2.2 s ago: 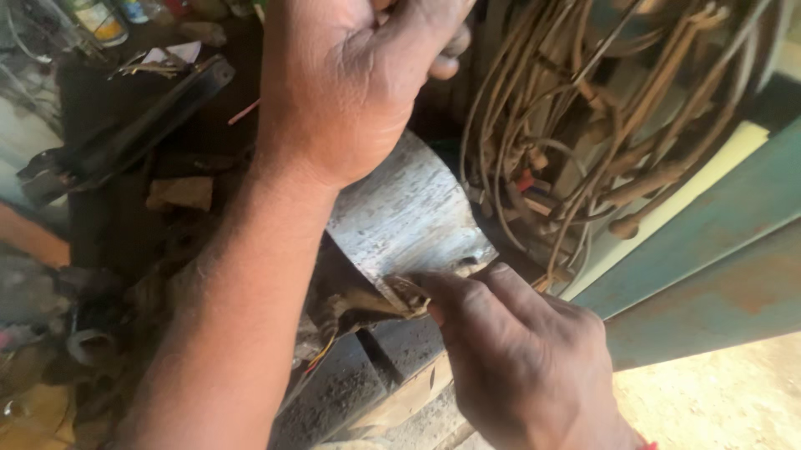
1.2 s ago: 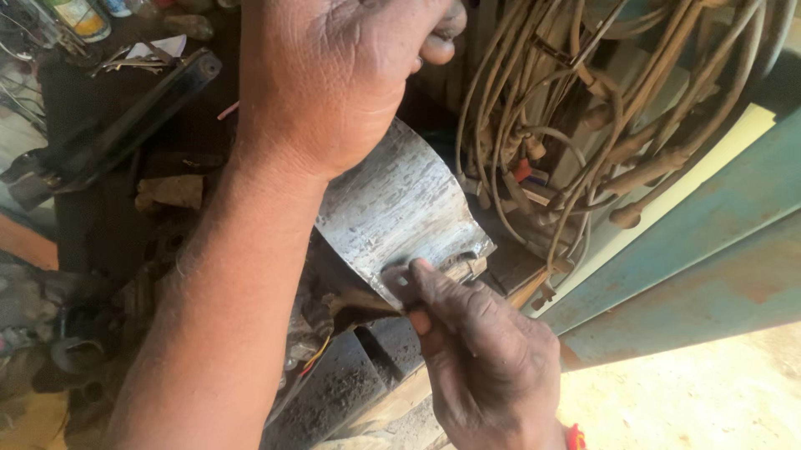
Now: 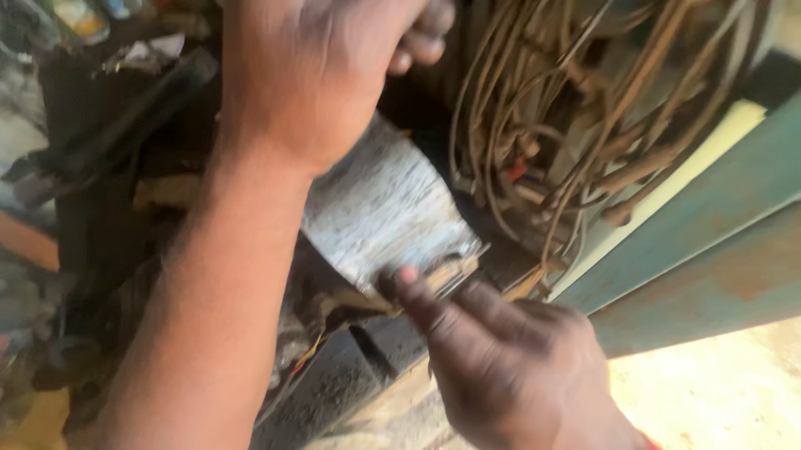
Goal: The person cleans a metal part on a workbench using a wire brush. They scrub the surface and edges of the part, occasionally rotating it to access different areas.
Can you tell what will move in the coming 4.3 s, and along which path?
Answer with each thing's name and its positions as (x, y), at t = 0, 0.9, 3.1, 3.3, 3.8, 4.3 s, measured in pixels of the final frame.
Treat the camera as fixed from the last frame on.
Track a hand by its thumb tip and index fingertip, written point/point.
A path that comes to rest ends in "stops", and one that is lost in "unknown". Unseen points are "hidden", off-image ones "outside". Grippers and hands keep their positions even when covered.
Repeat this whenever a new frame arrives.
curved silver metal housing: (386, 210) (387, 214) (427, 199) (442, 216) (429, 223) (424, 213)
flat metal scraper blade: (403, 294) (405, 286) (531, 260) (524, 255) (508, 257) (513, 260)
left hand: outside outside/(428, 1) outside (609, 35)/outside (568, 66)/(578, 10) (572, 68)/(567, 21)
right hand: (440, 314)/(399, 273) (425, 314)/(400, 271) (540, 302)/(537, 244) (535, 291)/(532, 236) (514, 281)/(521, 224) (512, 286)/(518, 230)

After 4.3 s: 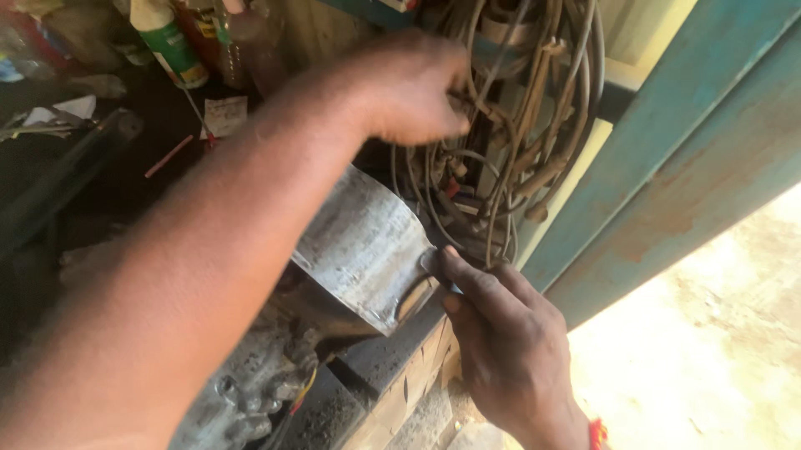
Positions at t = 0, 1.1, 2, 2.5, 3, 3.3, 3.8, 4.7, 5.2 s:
curved silver metal housing: (363, 247) (373, 253) (373, 246) (380, 234) (389, 241) (396, 246) (366, 240) (372, 247) (377, 239)
flat metal scraper blade: (443, 275) (427, 237) (413, 245) (404, 250) (378, 259) (413, 219) (387, 212) (337, 199) (414, 269)
left hand: (462, 122)/(453, 87) (469, 128)/(462, 107) (464, 125)/(458, 106) (467, 121)/(443, 115) (471, 122)/(440, 127) (469, 122)/(446, 124) (394, 58)/(378, 67) (364, 87)/(350, 85) (366, 81)/(352, 84)
right hand: (446, 296)/(443, 252) (439, 277)/(436, 224) (419, 297)/(411, 251) (416, 298)/(395, 257) (393, 297)/(360, 265) (426, 253)/(407, 210) (375, 280)/(343, 255) (355, 218)/(329, 214) (427, 283)/(400, 251)

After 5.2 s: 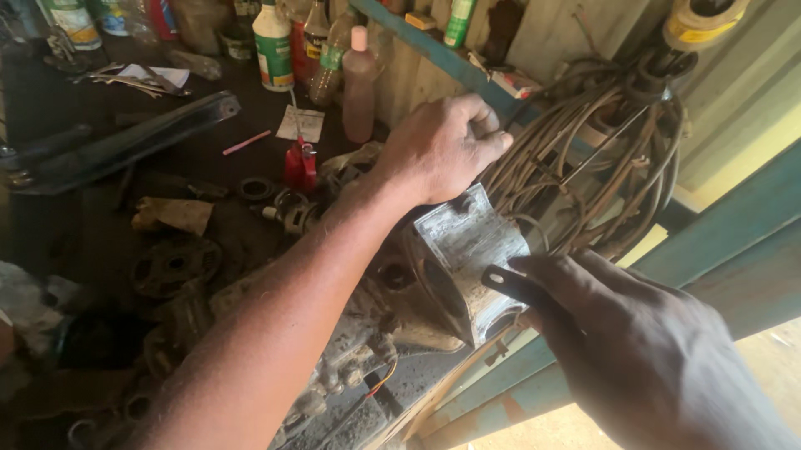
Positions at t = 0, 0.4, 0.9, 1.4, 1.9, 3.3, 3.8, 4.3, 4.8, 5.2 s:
curved silver metal housing: (468, 260) (471, 257) (459, 266) (474, 274) (459, 274) (454, 269) (465, 269) (466, 270) (458, 265) (467, 263)
flat metal scraper blade: (523, 291) (493, 283) (467, 254) (505, 233) (525, 225) (528, 219) (539, 217) (485, 243) (474, 249) (505, 260)
left hand: (507, 139)/(486, 135) (507, 139)/(486, 139) (509, 132)/(489, 132) (506, 134)/(487, 129) (506, 137)/(487, 125) (501, 126)/(485, 107) (503, 130)/(486, 114) (504, 131)/(488, 119) stops
right hand: (534, 305)/(511, 275) (521, 299)/(487, 273) (481, 270)/(464, 243) (522, 234)/(510, 223) (479, 227)/(476, 224) (476, 236)/(461, 214) (481, 227)/(484, 229) (485, 241)/(481, 242) (482, 256)/(476, 249) (526, 268)/(512, 250)

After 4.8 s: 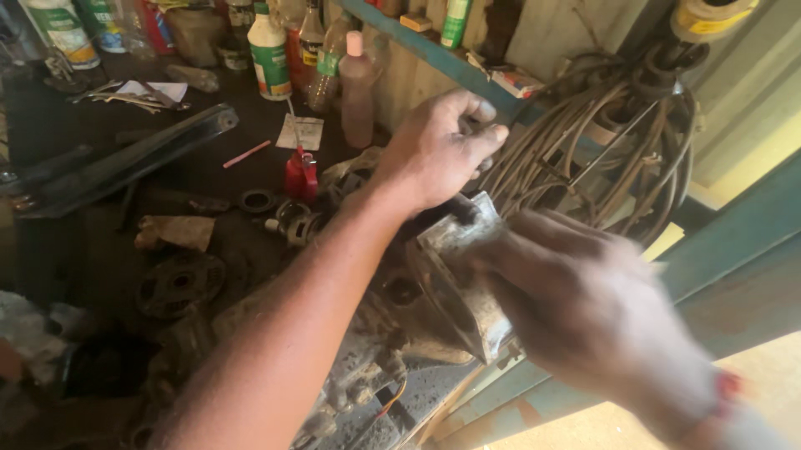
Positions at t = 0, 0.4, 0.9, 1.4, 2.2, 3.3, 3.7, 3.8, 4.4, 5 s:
flat metal scraper blade: (482, 262) (515, 274) (470, 256) (470, 239) (467, 268) (496, 275) (513, 253) (519, 245) (544, 213) (516, 223)
right hand: (490, 270)/(483, 263) (537, 281)/(521, 263) (482, 260)/(467, 247) (476, 259)/(468, 239) (489, 263)/(463, 254) (519, 275)/(495, 272) (496, 266)/(470, 261) (513, 255)/(483, 238) (563, 210)/(554, 202) (540, 231)/(518, 213)

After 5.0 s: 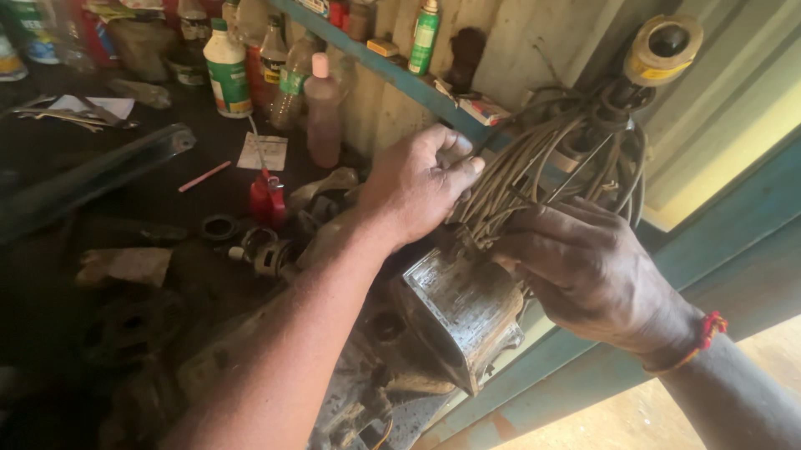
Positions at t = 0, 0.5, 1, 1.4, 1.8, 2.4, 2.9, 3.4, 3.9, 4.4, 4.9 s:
curved silver metal housing: (461, 306) (451, 312) (449, 314) (446, 312) (446, 314) (447, 313) (444, 314) (442, 315) (437, 309) (448, 306) (451, 313)
flat metal scraper blade: (496, 256) (483, 239) (497, 245) (474, 223) (472, 232) (482, 222) (551, 219) (544, 215) (548, 230) (677, 298) (500, 254)
left hand: (477, 164)/(461, 154) (474, 171)/(465, 162) (463, 164)/(458, 155) (458, 167)/(459, 159) (464, 170)/(459, 162) (464, 164)/(460, 154) (458, 162)/(454, 148) (454, 161)/(453, 146) (453, 156)/(453, 140) (456, 156)/(454, 144) (459, 156)/(455, 147)
right hand: (518, 263)/(498, 248) (508, 254)/(485, 226) (508, 235)/(499, 231) (476, 225)/(479, 214) (485, 234)/(486, 226) (487, 230)/(487, 213) (495, 232)/(494, 223) (483, 235)/(482, 228) (481, 255)/(481, 256) (665, 242)/(642, 218) (662, 119)/(594, 162)

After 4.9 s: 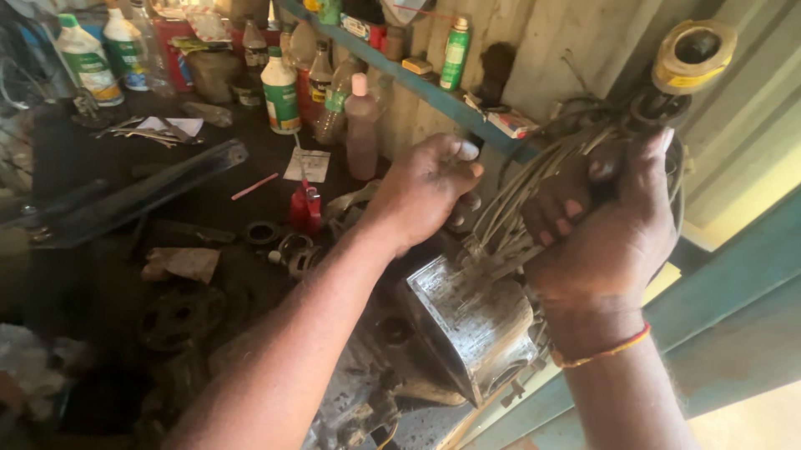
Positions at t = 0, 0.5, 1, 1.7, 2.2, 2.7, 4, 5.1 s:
curved silver metal housing: (469, 319) (471, 316) (469, 321) (462, 313) (471, 309) (473, 313) (478, 305) (461, 291)
flat metal scraper blade: (511, 260) (511, 251) (492, 271) (492, 314) hidden hidden (471, 359) (431, 297)
right hand: (674, 129)/(605, 172) (646, 115)/(584, 167) (615, 133)/(560, 183) (684, 203)/(603, 263) (606, 380)/(573, 372) (625, 407)/(617, 391) (460, 370)/(456, 343) (438, 325)/(437, 305)

